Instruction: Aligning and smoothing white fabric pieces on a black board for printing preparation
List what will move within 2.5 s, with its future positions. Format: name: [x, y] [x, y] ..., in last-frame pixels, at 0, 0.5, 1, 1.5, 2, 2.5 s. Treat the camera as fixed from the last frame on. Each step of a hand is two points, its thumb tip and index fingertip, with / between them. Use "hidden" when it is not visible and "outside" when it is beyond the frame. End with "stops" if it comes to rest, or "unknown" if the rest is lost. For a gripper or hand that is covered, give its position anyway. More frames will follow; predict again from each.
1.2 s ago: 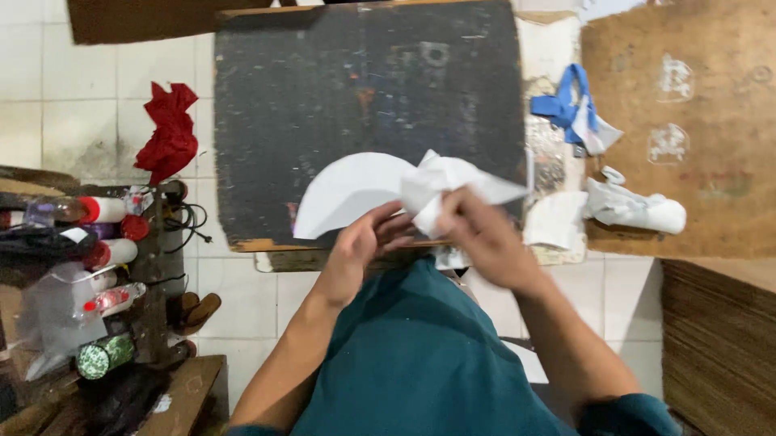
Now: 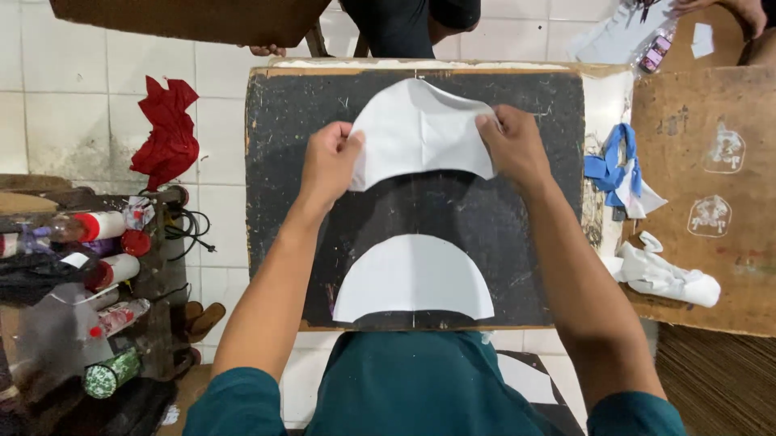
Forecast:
left hand: [360, 139]/[363, 136] [352, 148]/[355, 144] [347, 152]/[349, 149] [348, 159]/[347, 157] [400, 160]/[390, 129] [459, 217]/[467, 151]
right hand: [478, 123]/[486, 132] [484, 167]/[485, 160] [486, 168]/[487, 162] [484, 167]/[487, 162] [483, 168]/[485, 161] [490, 162]/[490, 151]

